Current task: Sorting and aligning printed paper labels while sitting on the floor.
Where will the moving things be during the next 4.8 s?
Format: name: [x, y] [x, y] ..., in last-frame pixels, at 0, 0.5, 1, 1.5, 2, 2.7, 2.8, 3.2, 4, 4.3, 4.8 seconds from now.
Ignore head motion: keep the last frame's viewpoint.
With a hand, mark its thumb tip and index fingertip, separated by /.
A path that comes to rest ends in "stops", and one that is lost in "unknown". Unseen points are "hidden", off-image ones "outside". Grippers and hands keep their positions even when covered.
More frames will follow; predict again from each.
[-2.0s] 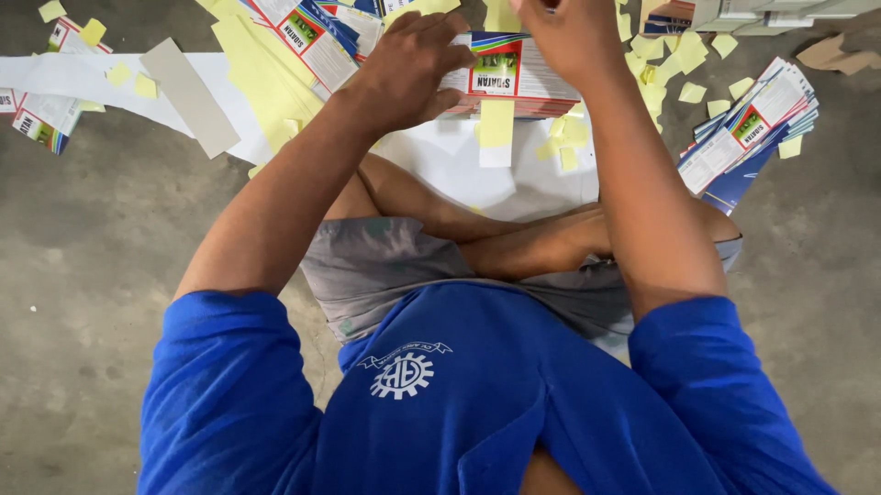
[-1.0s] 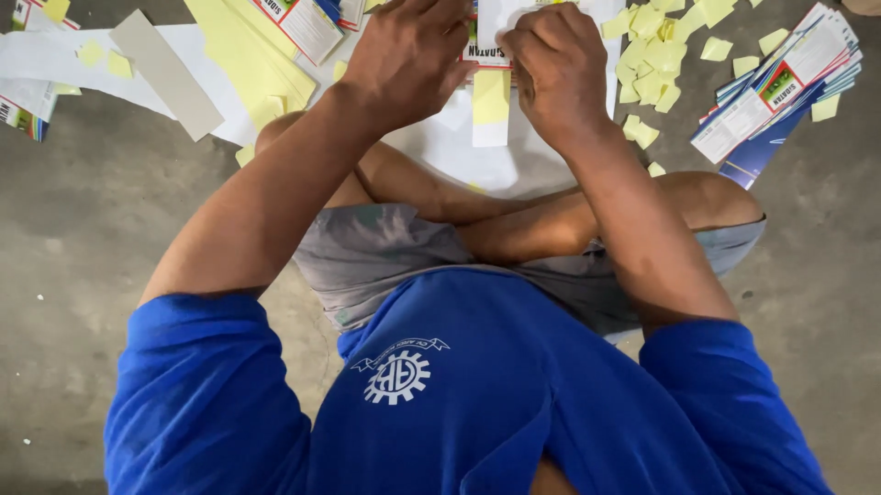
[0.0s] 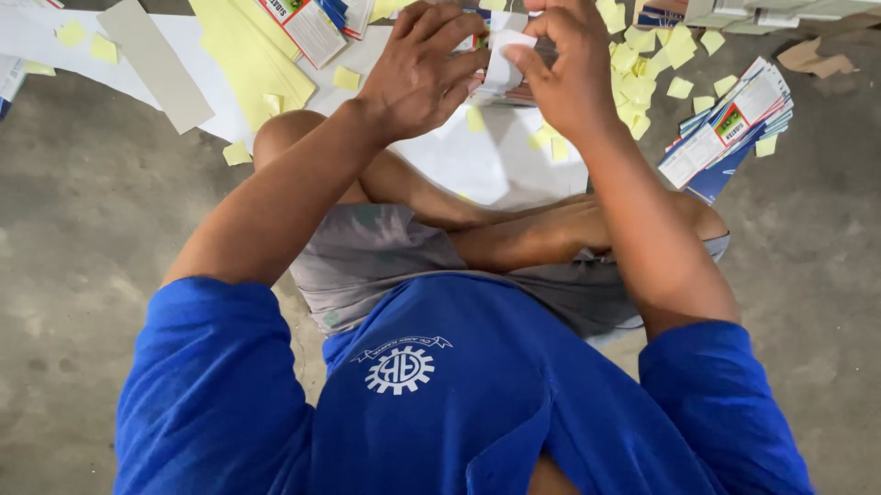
white paper band with yellow backing: [504, 58] [507, 44] [502, 49] [493, 53] [514, 86] stops
white paper band with yellow backing: hidden hidden hidden hidden [245, 44] [205, 52] [186, 49] [466, 75] [492, 108] [489, 116] [485, 119]
left hand: [472, 79]/[481, 64] [468, 80]/[481, 59] [469, 82]/[481, 58] [465, 74]/[473, 55] [255, 57]/[247, 55] [224, 87]/[205, 88] [213, 80]/[198, 79] [447, 162]/[437, 147] [481, 180]/[478, 185] [482, 180]/[482, 179] [491, 185]/[488, 180]
right hand: [508, 54]/[531, 43] [508, 38]/[526, 35] [500, 36]/outside outside [613, 9]/outside [597, 127]/[606, 117] [584, 138]/[591, 128] [471, 182]/[471, 173] [493, 183]/[510, 150] [494, 181]/[513, 150] [499, 178]/[521, 149]

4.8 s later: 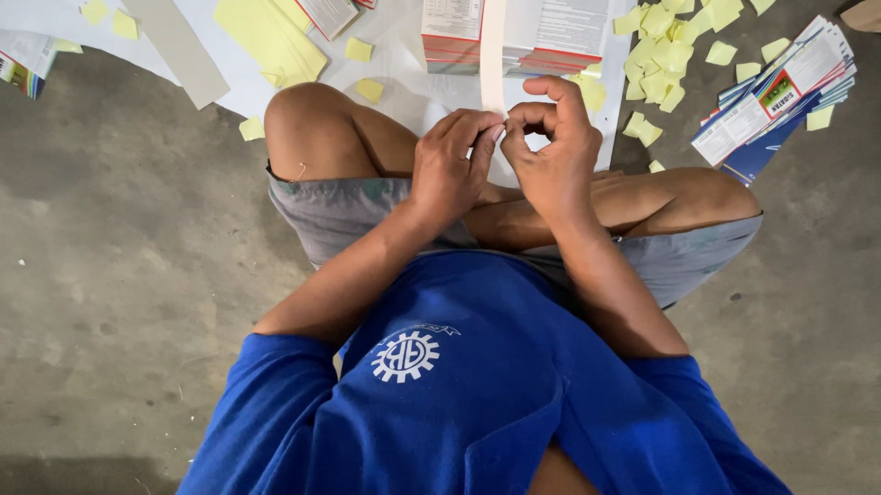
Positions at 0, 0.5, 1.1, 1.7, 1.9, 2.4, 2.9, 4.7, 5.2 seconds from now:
white paper band with yellow backing: [493, 52] [495, 52] [507, 49] [511, 47] [507, 47] [522, 42] [512, 37] [533, 24] [533, 24]
small yellow backing piece: hidden hidden hidden [512, 108] [514, 104] [615, 74] [711, 46] hidden hidden
left hand: [497, 128]/[494, 122] [497, 129]/[496, 117] [497, 122]/[494, 113] [493, 120]/[488, 115] [493, 120]/[491, 117] [511, 87]/[506, 116] [492, 90]/[486, 112] unknown
right hand: [507, 121]/[531, 86] [508, 118]/[534, 86] [511, 119]/[538, 86] [523, 114]/[526, 91] [516, 116]/[520, 95] [518, 115]/[522, 107] [718, 51]/[735, 58] [704, 51]/[714, 43] [699, 56]/[703, 47]

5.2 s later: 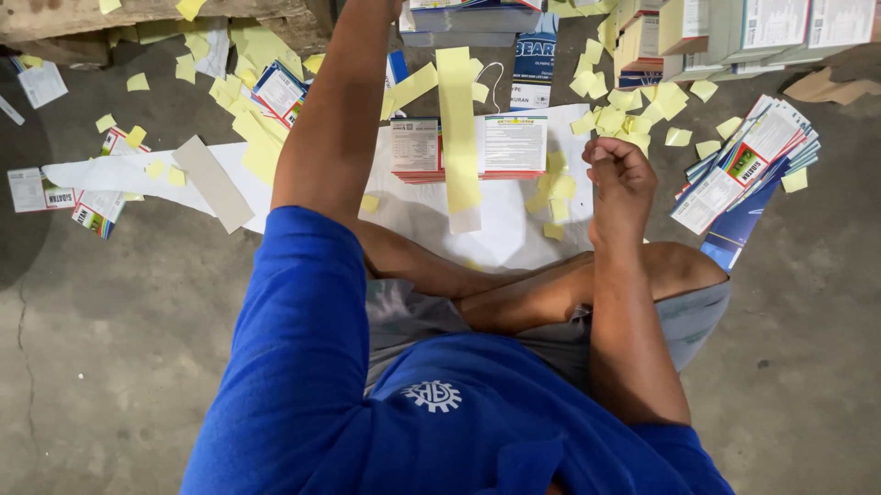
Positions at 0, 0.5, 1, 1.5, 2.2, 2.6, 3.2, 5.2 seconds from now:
stack of printed labels: hidden [541, 21] [474, 119] [462, 127] [469, 124] [468, 125] [470, 129] [455, 111]
right hand: [598, 151]/[599, 144] [611, 144]/[611, 123] [541, 138]/[553, 107] [522, 138]/[556, 90] [534, 134]/[550, 96] [537, 136]/[545, 103] [545, 135]/[545, 121] unknown

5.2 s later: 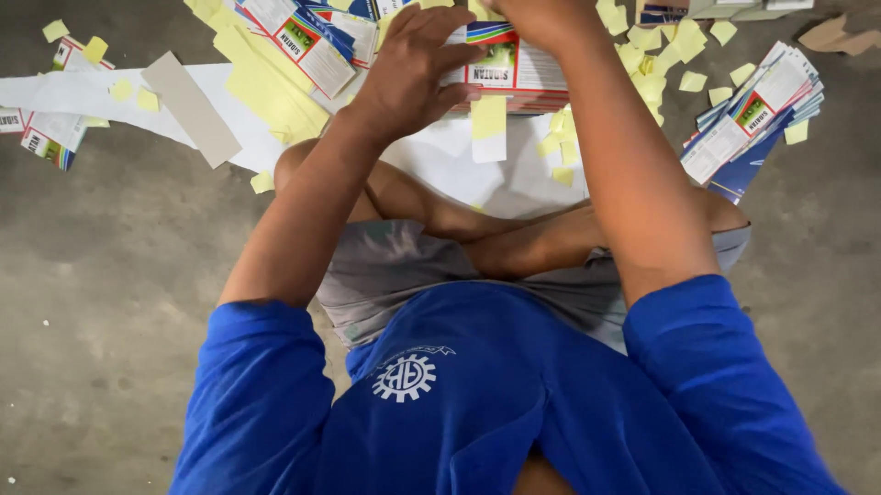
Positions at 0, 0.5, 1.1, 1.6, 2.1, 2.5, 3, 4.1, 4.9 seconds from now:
white paper band with yellow backing: hidden hidden [478, 117] [482, 91] [481, 93] [483, 91] [492, 65] [494, 69] [490, 60]
stack of banded label bundles: [509, 100] [509, 100] [509, 100] [509, 100] [509, 100] [509, 100] [509, 100] [509, 100] [487, 89]
left hand: [467, 99]/[478, 55] [465, 98]/[478, 52] [471, 100]/[457, 54] [470, 101]/[449, 62] [469, 98]/[456, 54] [459, 107]/[459, 73] [454, 105]/[461, 76] [464, 106]/[457, 30] [422, 53]/[441, 67]

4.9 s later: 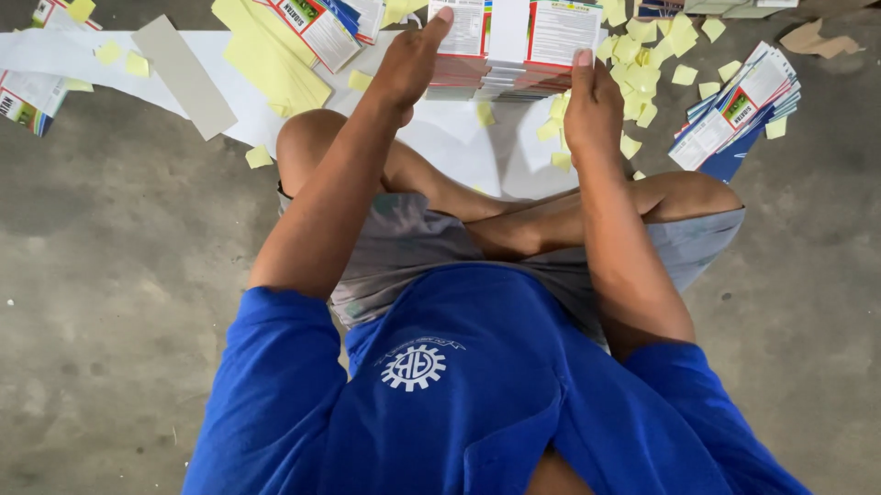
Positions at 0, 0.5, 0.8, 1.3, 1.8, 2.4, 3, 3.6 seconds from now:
white paper band with yellow backing: [509, 30] [461, 95] [500, 96] [508, 78] [510, 75] [511, 89] [445, 46] outside
stack of printed labels: [512, 32] [466, 95] [508, 93] [516, 76] [518, 74] [516, 88] [441, 47] outside
stack of banded label bundles: [508, 58] [468, 97] [514, 63] [522, 43] [520, 42] [516, 57] [436, 47] outside
left hand: [444, 15]/[457, 35] [401, 73]/[404, 94] [444, 103]/[438, 17] [467, 90]/outside [465, 92]/[419, 1] [461, 97]/[424, 6] [397, 87]/[394, 56] outside
right hand: [586, 51]/[567, 59] [535, 121]/[542, 116] [574, 116]/[592, 34] [547, 98]/[614, 6] [549, 96]/[609, 17] [559, 104]/[604, 25] [501, 69]/[492, 42] [544, 57]/outside

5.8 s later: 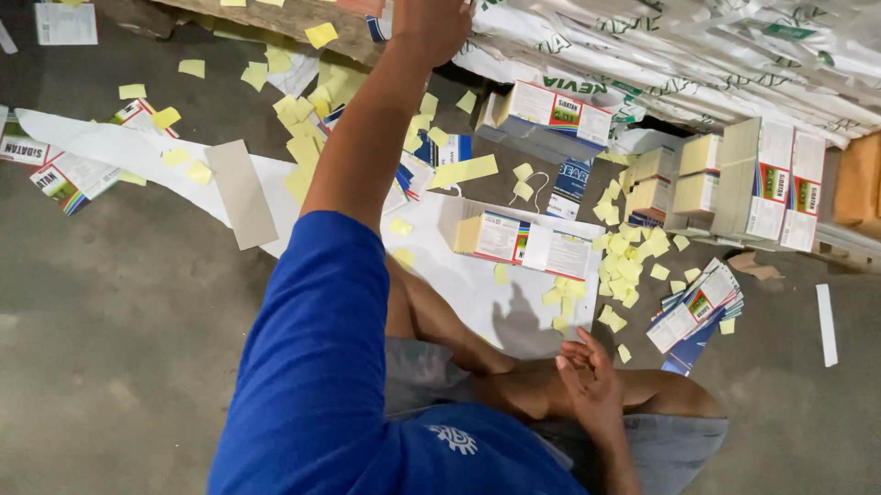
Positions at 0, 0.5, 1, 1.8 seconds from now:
stack of banded label bundles: [530, 245] [530, 245] [530, 245] [513, 239]
right hand: [561, 361]/[580, 330] [563, 361]/[579, 331] [599, 309]/[619, 290] [571, 271]/[567, 262]

